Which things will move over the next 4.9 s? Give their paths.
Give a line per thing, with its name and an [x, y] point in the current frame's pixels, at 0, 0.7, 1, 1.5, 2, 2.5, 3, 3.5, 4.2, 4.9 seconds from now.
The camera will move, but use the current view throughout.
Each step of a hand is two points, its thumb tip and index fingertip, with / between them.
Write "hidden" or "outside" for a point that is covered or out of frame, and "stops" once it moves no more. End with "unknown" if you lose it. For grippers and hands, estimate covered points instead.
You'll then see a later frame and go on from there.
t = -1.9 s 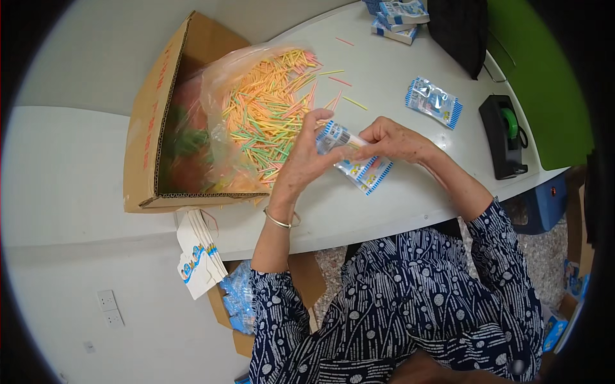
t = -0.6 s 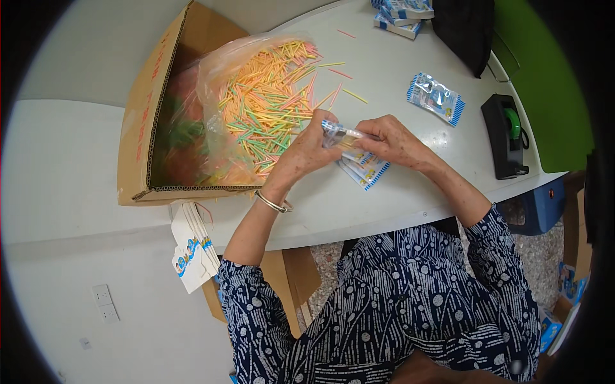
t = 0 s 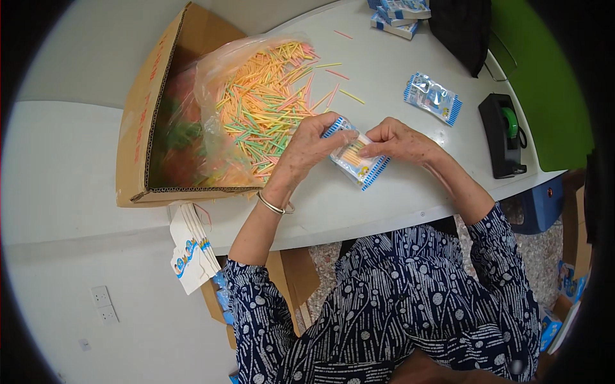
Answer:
blue and clear plastic packet: [352, 149] [359, 151] [359, 164] stops
blue and clear plastic packet: [432, 99] [432, 99] [427, 93] [392, 101] [353, 119] [350, 136] [353, 116] [359, 114] [356, 112] [361, 105]
left hand: [352, 138]/[350, 136] [353, 138]/[353, 133] [345, 140]/[336, 123] [367, 109]/[352, 92] [335, 116]/[338, 112] [329, 119]/[327, 115] [265, 95]/[266, 87] [268, 97]/[267, 92] [284, 87]/[278, 81] [295, 79]/[290, 72]
right hand: [361, 156]/[358, 157] [371, 157]/[368, 156] [430, 93]/[437, 82] [403, 101]/[401, 92] [365, 125]/[370, 123] [357, 129]/[370, 131] [364, 114]/[380, 122] [365, 115]/[380, 122] [364, 111]/[379, 121] [369, 107]/[384, 118]

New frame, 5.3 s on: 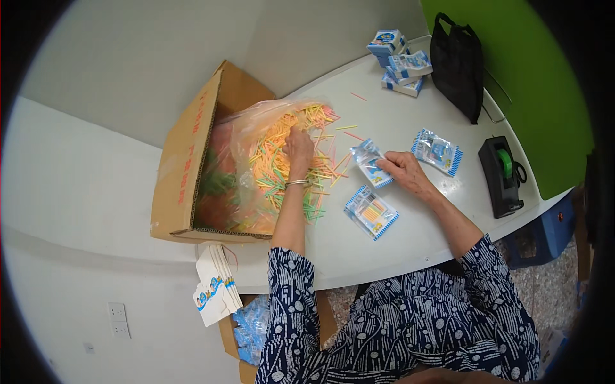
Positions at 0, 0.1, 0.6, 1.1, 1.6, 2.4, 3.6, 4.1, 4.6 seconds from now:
blue and clear plastic packet: [371, 163] [377, 156] [352, 139] [348, 140] [339, 140] [360, 175] [400, 152] [394, 162] [390, 171]
bunch of thin colorful sticks: [295, 137] [292, 132] [329, 163] [322, 162] [317, 164] [320, 157] [385, 131] [378, 142] [391, 173]
left hand: [308, 134]/[302, 133] [300, 133]/[295, 135] [324, 151]/[326, 150] [327, 154]/[322, 151] [304, 152]/[312, 148] [306, 143]/[325, 140] [372, 162]/[374, 158] [350, 126]/[340, 107] [377, 156]/[377, 146]
right hand: [383, 161]/[394, 173] [383, 158]/[388, 171] [345, 145]/[338, 146] [343, 144]/[337, 148] [338, 142]/[330, 145] [363, 176]/[361, 182] [409, 149]/[409, 159] [402, 160]/[403, 165] [397, 168]/[395, 172]

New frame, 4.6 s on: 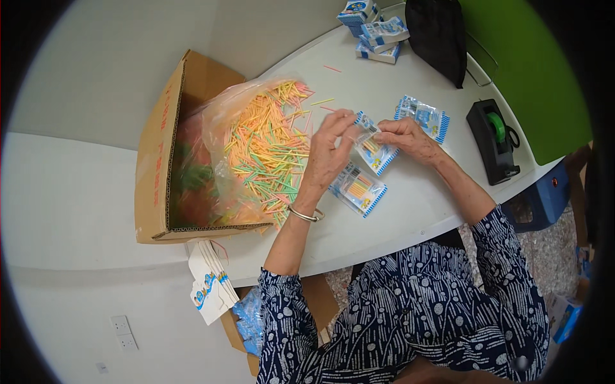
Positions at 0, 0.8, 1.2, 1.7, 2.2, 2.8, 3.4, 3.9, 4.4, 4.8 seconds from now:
blue and clear plastic packet: [371, 144] [366, 158] [364, 169] [357, 192] stops
blue and clear plastic packet: [424, 118] [424, 118] [424, 118] [414, 114] [413, 115] [397, 106] [301, 124] [289, 129] [304, 123] [305, 140]
bunch of thin colorful sticks: [371, 146] [367, 166] [366, 175] hidden hidden hidden hidden hidden hidden hidden
bunch of thin colorful sticks: hidden hidden hidden hidden hidden hidden [274, 140] [276, 141] [260, 139] [253, 134]
left hand: [353, 130]/[353, 119] [362, 148]/[355, 126] [364, 158]/[359, 140] [317, 158]/[308, 137] [287, 154]/[290, 137] [288, 141]/[287, 135] [265, 126]/[273, 123] [292, 128]/[283, 126] [242, 131]/[250, 130] [237, 125]/[245, 123]
right hand: [377, 140]/[375, 145] [370, 162]/[367, 166] [368, 173]/[370, 179] [416, 114]/[423, 102] [422, 102]/[425, 97] [401, 98]/[407, 102] [306, 114]/[300, 117] [290, 125]/[288, 124] [302, 125]/[302, 126] [305, 141]/[303, 141]

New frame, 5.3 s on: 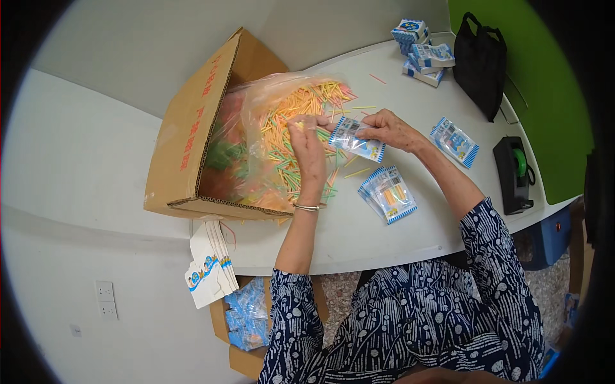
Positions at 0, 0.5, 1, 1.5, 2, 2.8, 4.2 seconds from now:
blue and clear plastic packet: [357, 139] [366, 148] [367, 152] [371, 155] [374, 159] [369, 155] [393, 137]
bunch of thin colorful sticks: [307, 126] [321, 126] [334, 132] [341, 136] [345, 139] [369, 160] [392, 142]
left hand: [313, 115]/[315, 118] [302, 109]/[314, 110] [322, 115]/[329, 115] [331, 120]/[334, 120] [345, 125]/[351, 124] [356, 136]/[355, 126] [357, 175]/[359, 169]
right hand: [360, 137]/[364, 143] [366, 144]/[367, 154] [369, 149]/[364, 155] [371, 150]/[368, 158] [370, 154]/[369, 162] [368, 151]/[359, 149] [389, 141]/[392, 149]

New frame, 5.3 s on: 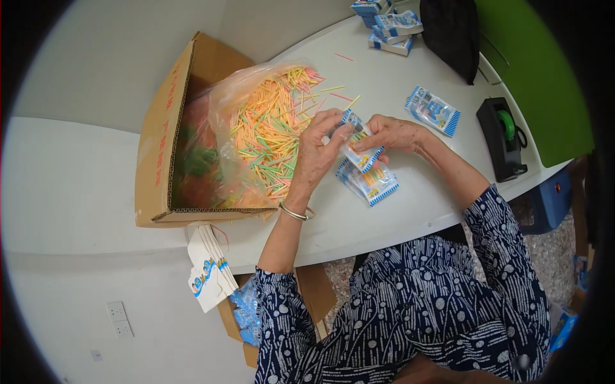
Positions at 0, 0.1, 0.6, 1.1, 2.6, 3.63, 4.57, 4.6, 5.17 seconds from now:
blue and clear plastic packet: [357, 140] [360, 143] [377, 175] [370, 181] stops
blue and clear plastic packet: [432, 111] [432, 111] [430, 106] [386, 119] [371, 108] [339, 100] [300, 100] [298, 101] [319, 108]
bunch of thin colorful sticks: hidden hidden hidden hidden hidden [262, 116] [291, 126] [289, 127] [269, 123]
left hand: [348, 127]/[348, 120] [351, 131]/[350, 122] [365, 166]/[359, 148] [372, 124]/[364, 117] [293, 132]/[297, 117] [251, 111]/[260, 106] [292, 114]/[294, 110] [289, 114]/[292, 110] [268, 112]/[277, 111]
right hand: [356, 151]/[363, 158] [360, 154]/[366, 160] [434, 101]/[439, 93] [393, 121]/[388, 100] [380, 109]/[393, 122] [346, 103]/[347, 113] [305, 103]/[300, 102] [303, 102]/[298, 101] [328, 106]/[328, 110]

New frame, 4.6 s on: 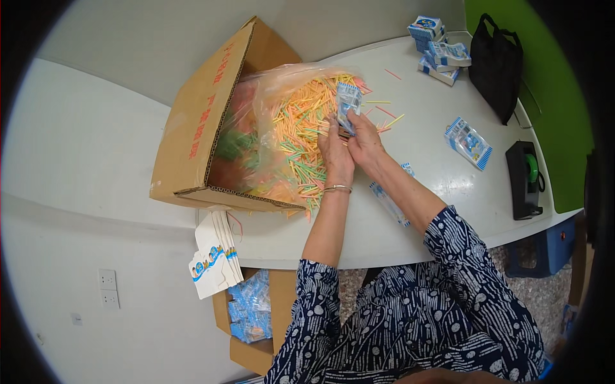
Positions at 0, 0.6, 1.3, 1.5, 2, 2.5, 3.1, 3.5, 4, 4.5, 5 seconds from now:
blue and clear plastic packet: [348, 106] [370, 118] [379, 144] [381, 144] [381, 144] [379, 145] [402, 160] [413, 181] [414, 197] stops
blue and clear plastic packet: [468, 143] [468, 143] [468, 143] [468, 143] [468, 143] [468, 143] [468, 143] [468, 143] [465, 138] [445, 123] [449, 131]
blue and clear plastic packet: hidden hidden hidden hidden hidden hidden hidden hidden hidden [455, 138] [445, 187]
bunch of thin colorful sticks: [332, 130] [312, 121] [343, 118] [345, 120] [362, 134] [377, 150] [399, 164] hidden hidden hidden hidden
left hand: [335, 117]/[338, 113] [315, 110]/[322, 111] [335, 97]/[359, 106] [340, 103]/[362, 109] [356, 115]/[366, 110] [369, 131]/[369, 116] [396, 154]/[393, 133] [405, 171]/[404, 154] [405, 172]/[399, 149] [433, 125]/[420, 103] [438, 121]/[431, 113]
right hand: [351, 109]/[345, 106] [376, 117]/[374, 121] [385, 149]/[376, 148] [387, 150]/[377, 149] [385, 146]/[377, 147] [381, 145]/[376, 148] [398, 170]/[397, 173] [427, 161]/[426, 154] [471, 130]/[474, 127] [454, 118]/[455, 110] [453, 125]/[455, 117]

